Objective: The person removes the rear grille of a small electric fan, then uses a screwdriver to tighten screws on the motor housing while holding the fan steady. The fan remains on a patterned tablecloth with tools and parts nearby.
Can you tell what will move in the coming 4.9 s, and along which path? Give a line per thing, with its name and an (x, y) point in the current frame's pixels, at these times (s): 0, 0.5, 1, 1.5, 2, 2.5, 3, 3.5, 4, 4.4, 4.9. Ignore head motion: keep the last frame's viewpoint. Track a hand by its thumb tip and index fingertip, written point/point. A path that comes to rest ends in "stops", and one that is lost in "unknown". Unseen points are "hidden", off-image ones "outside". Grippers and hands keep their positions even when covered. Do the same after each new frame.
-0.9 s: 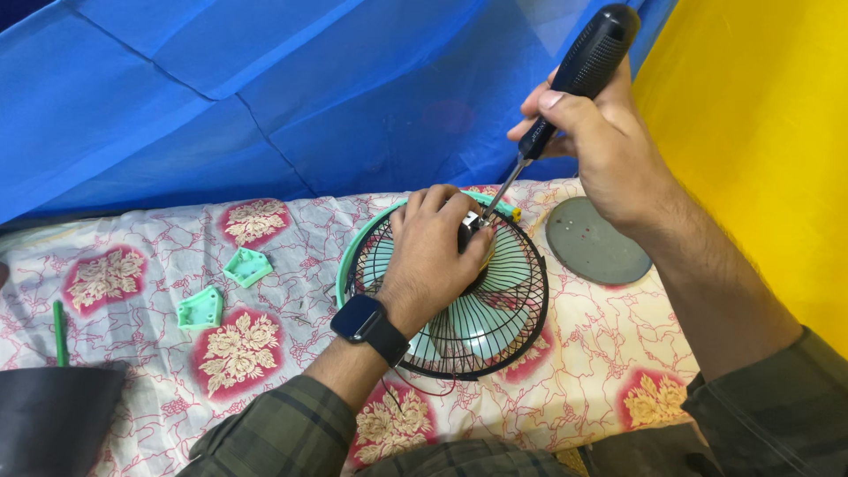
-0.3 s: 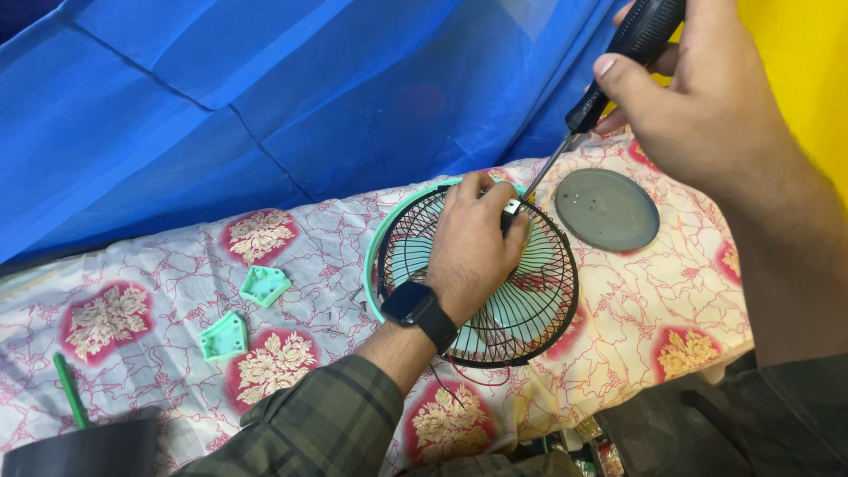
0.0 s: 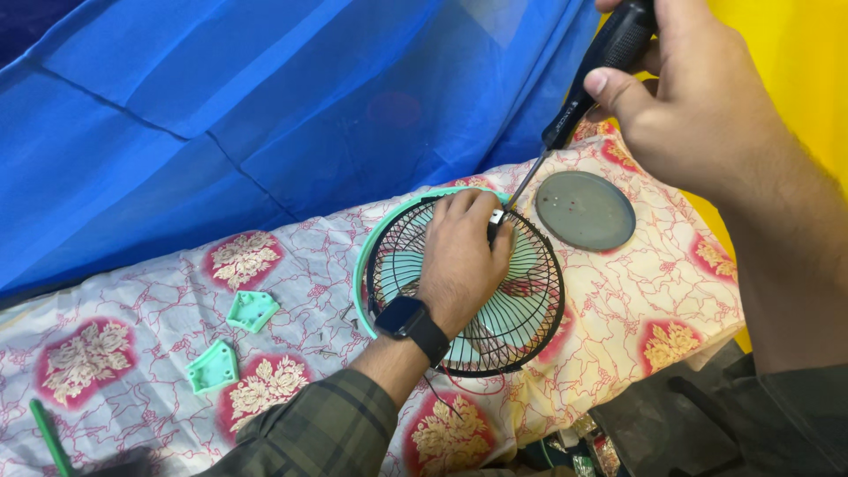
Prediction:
black-handled screwdriver: (579, 102) (576, 98) (588, 93) (575, 99) (558, 110) (572, 123) (581, 115) (558, 111) (568, 103) (596, 120) (588, 115)
left hand: (509, 225)/(497, 208) (511, 221)/(496, 207) (520, 217)/(504, 207) (514, 214)/(499, 207) (511, 221)/(498, 208) (515, 222)/(504, 209) (518, 216)/(506, 205) (516, 217)/(505, 208) (527, 217)/(516, 207) (531, 218)/(520, 209) (528, 224)/(516, 208)
right hand: (594, 76)/(614, 18) (597, 17)/outside (586, 33)/outside (587, 20)/outside (580, 22)/(584, 15) (609, 40)/(622, 19) (600, 41)/(618, 19) (555, 30)/(585, 14) (565, 28)/(592, 20) (597, 67)/(633, 68) (593, 70)/(624, 30)

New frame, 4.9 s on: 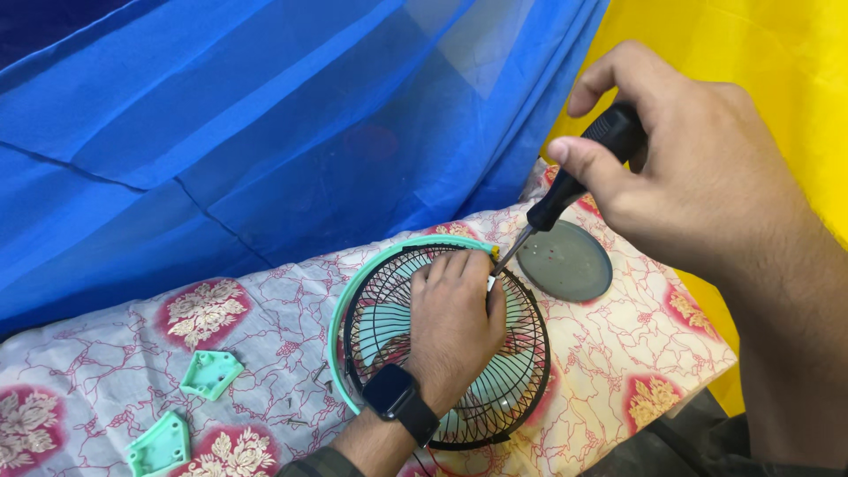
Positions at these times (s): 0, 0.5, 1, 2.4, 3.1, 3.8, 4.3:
black-handled screwdriver: (559, 196) (550, 187) (552, 185) (559, 179) (565, 176) (555, 180) (553, 182)
right hand: (564, 155)/(593, 118) (575, 139)/(564, 110) (551, 115)/(599, 128) (579, 108)/(587, 97) (581, 118)/(584, 98) (567, 127)/(562, 108) (566, 119)/(559, 114)

